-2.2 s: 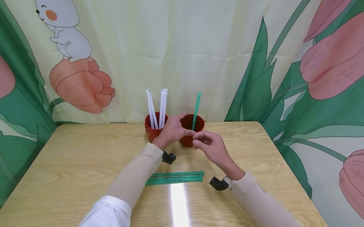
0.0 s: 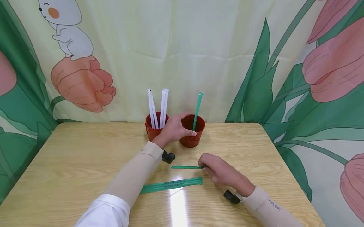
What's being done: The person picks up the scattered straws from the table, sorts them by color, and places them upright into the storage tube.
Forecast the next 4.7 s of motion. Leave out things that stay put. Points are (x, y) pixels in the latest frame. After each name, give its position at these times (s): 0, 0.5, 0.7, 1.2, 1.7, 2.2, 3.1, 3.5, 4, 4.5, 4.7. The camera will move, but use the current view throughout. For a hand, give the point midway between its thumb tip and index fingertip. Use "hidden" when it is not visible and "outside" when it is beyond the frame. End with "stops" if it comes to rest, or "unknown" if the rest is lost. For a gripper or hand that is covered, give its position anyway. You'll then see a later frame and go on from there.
green wrapped straw: (192, 167) (205, 141) (209, 132) (214, 111) (212, 101) (207, 105) (196, 115) stops
green wrapped straw: (172, 184) (172, 184) (172, 184) (172, 184) (172, 184) (172, 184) (172, 184) (171, 188) (172, 189) (182, 182) (188, 169)
right hand: (204, 170) (206, 152) (206, 145) (206, 125) (205, 114) (204, 116) (200, 150) (183, 187) (185, 188) (200, 182) (202, 175)

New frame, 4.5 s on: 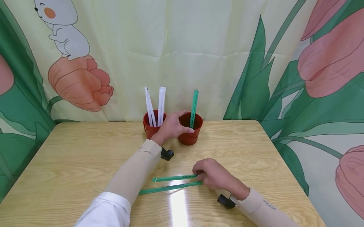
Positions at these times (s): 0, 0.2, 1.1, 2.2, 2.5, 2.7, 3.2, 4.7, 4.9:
green wrapped straw: (180, 178) (186, 165) (200, 128) (204, 98) (204, 102) (194, 111) stops
green wrapped straw: (170, 188) (170, 188) (170, 188) (170, 188) (170, 188) (170, 188) (170, 188) (183, 163) (196, 133)
right hand: (198, 178) (200, 171) (199, 143) (200, 114) (202, 115) (203, 114) (193, 157) (197, 168) (201, 149)

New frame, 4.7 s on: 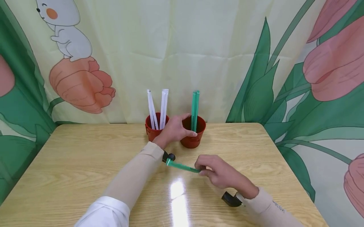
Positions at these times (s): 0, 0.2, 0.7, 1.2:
green wrapped straw: (187, 168) (200, 137) (210, 103) (205, 103)
right hand: (200, 173) (204, 153) (206, 120) (204, 115)

